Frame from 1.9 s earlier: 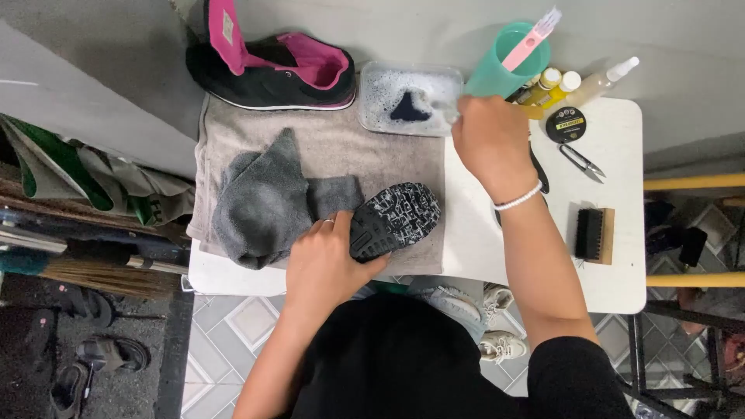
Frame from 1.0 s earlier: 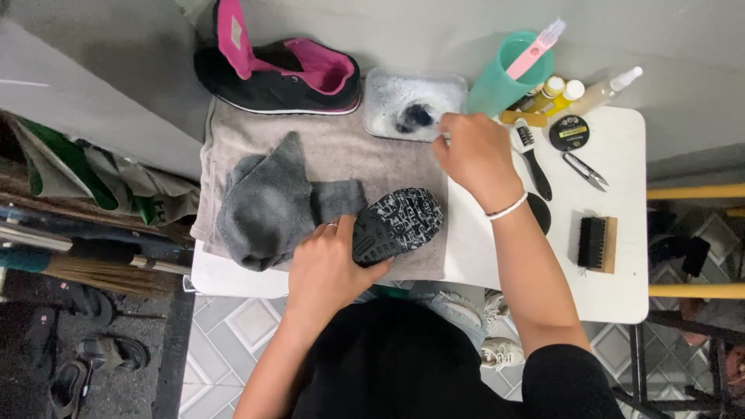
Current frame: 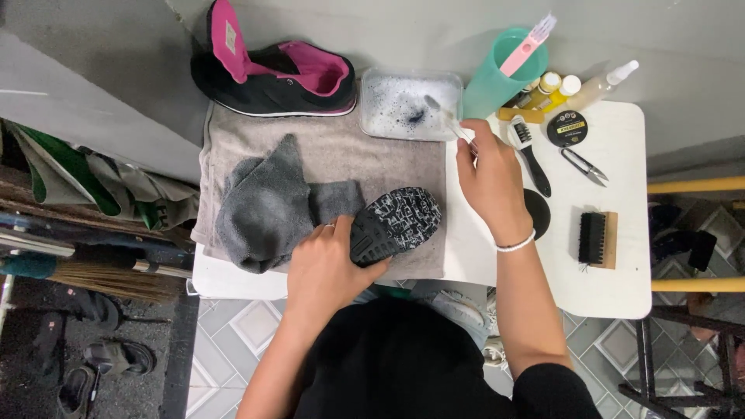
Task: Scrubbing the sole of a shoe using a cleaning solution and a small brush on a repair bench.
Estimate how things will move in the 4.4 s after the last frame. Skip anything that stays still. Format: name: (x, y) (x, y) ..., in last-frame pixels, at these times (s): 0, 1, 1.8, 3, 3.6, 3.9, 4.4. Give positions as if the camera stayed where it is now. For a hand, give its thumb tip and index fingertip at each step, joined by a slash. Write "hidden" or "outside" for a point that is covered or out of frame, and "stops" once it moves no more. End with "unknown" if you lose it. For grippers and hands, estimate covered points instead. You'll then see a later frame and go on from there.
small white toothbrush: (453, 123) (460, 143) (469, 134) (447, 203) (443, 219) (422, 226) (417, 230)
left hand: (383, 266)/(347, 229) (385, 266)/(348, 228) (384, 266)/(348, 227) (389, 264)/(347, 227) (399, 260)/(358, 221) stops
right hand: (465, 146)/(461, 130) (467, 158)/(464, 154) (476, 157)/(474, 154) (455, 219)/(449, 212) (452, 232)/(445, 226) (431, 240)/(426, 240) (428, 248)/(424, 250)

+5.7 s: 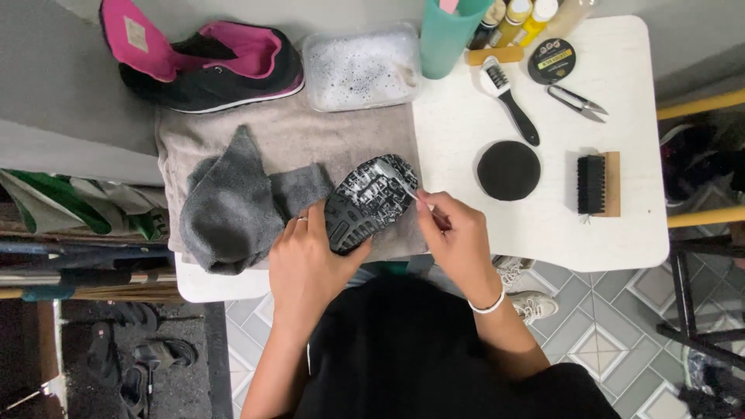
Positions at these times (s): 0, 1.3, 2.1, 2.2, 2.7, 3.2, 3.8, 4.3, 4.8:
small white toothbrush: (411, 191) (385, 204) (411, 196) (395, 220) (403, 219) (410, 220) (424, 218) (424, 220) (423, 225)
right hand: (423, 204)/(417, 210) (391, 222)/(386, 224) (424, 211)/(418, 217) (406, 233)/(399, 240) (418, 237)/(413, 246) (422, 242)/(418, 247) (433, 238)/(430, 247) stops

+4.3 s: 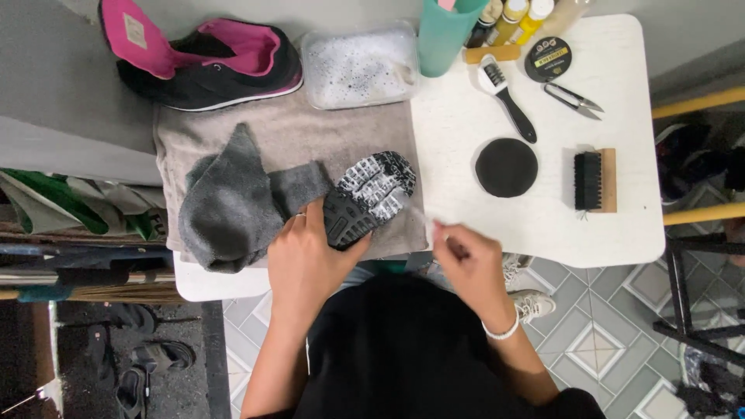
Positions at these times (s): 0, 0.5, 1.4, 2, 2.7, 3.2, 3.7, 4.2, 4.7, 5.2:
small white toothbrush: (424, 216) (422, 221) (428, 202) (402, 212) (398, 191) (395, 192) (389, 190) (409, 187) (413, 187) (425, 195)
right hand: (433, 235)/(429, 245) (432, 239)/(429, 245) (439, 221)/(433, 229) (411, 224)/(406, 235) (405, 202)/(399, 209) (401, 206)/(397, 213) (393, 203)/(390, 209) (410, 199)/(406, 208) (421, 201)/(417, 208) (431, 212)/(425, 224)

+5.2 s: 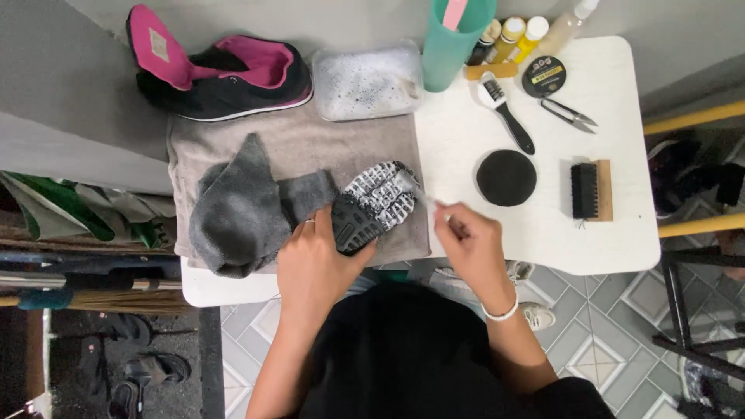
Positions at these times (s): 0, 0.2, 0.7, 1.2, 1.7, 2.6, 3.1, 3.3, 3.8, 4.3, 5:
small white toothbrush: (432, 200) (429, 207) (416, 207) (411, 203) (392, 205) (422, 221) (431, 221) (431, 221) (432, 218) (425, 216) (412, 201)
right hand: (438, 216)/(432, 228) (437, 221)/(432, 232) (424, 220)/(419, 228) (415, 215)/(412, 227) (395, 223)/(393, 225) (432, 240)/(429, 245) (443, 236)/(437, 238) (444, 238)/(440, 240) (443, 232)/(439, 233) (436, 234)/(430, 236) (425, 217)/(418, 220)

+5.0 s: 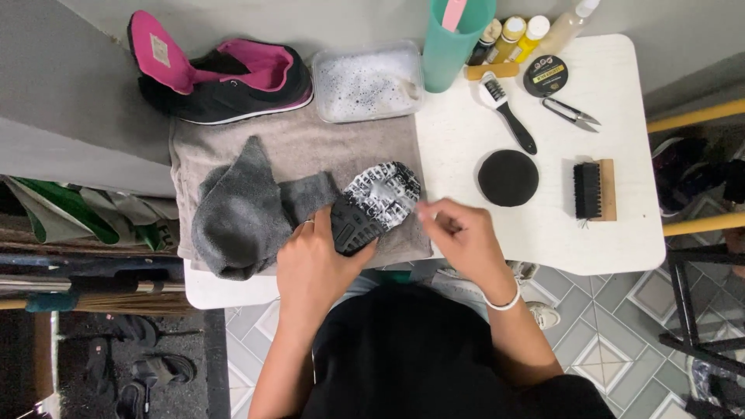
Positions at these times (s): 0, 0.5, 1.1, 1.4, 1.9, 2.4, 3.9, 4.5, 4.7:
black shoe with soapy sole: (369, 212) (368, 211) (369, 211) (369, 212) (369, 212) (369, 211) (369, 215) (371, 230) (371, 235)
small white toothbrush: (411, 203) (415, 185) (416, 185) (408, 191) (397, 196) (407, 181) (407, 185) (433, 181) (432, 182)
left hand: (377, 248)/(325, 216) (376, 249)/(324, 216) (375, 249)/(325, 217) (375, 247)/(325, 217) (378, 248)/(325, 218) (377, 248)/(324, 218) (377, 250)/(327, 216) (385, 261)/(345, 225) (387, 260)/(348, 226)
right hand: (424, 219)/(417, 221) (426, 201)/(417, 202) (426, 200)/(420, 200) (418, 206)/(414, 208) (412, 211)/(403, 216) (417, 194)/(410, 197) (419, 200)/(414, 196) (453, 189)/(450, 194) (450, 190)/(452, 194)

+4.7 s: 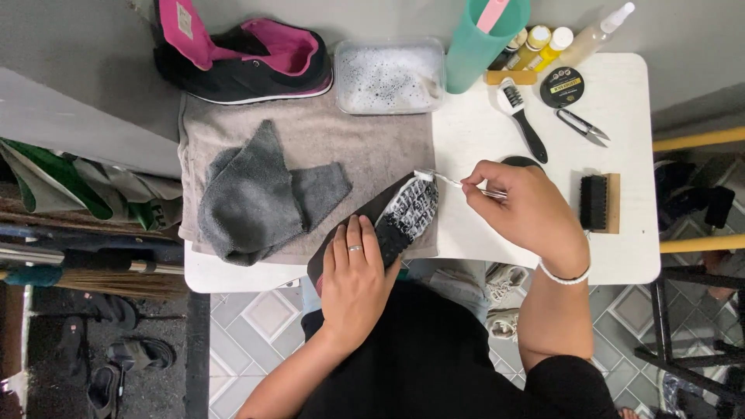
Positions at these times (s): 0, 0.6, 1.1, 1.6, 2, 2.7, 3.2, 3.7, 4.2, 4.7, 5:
black shoe with soapy sole: (384, 229) (384, 230) (382, 228) (385, 217) (387, 221) (382, 225) (382, 211) (374, 201) (378, 203) (374, 200) (369, 208)
small white toothbrush: (452, 182) (443, 190) (426, 214) (432, 196) (421, 191) (414, 201) (433, 188) (442, 123) (460, 138) (465, 154) (442, 168)
left hand: (398, 255)/(363, 219) (399, 257)/(365, 222) (398, 259)/(363, 222) (387, 252)/(347, 210) (390, 255)/(352, 212) (394, 257)/(355, 215) (386, 249)/(341, 207) (386, 238)/(332, 209) (390, 238)/(337, 212) (384, 239)/(333, 209) (374, 247)/(331, 203)
right hand: (470, 191)/(471, 194) (466, 199)/(468, 204) (454, 221)/(453, 224) (453, 208)/(447, 203) (440, 199)/(439, 196) (437, 202)/(443, 211) (453, 196)/(449, 189) (450, 143)/(447, 131) (473, 160)/(470, 150) (479, 175)/(474, 164) (459, 179)/(454, 171)

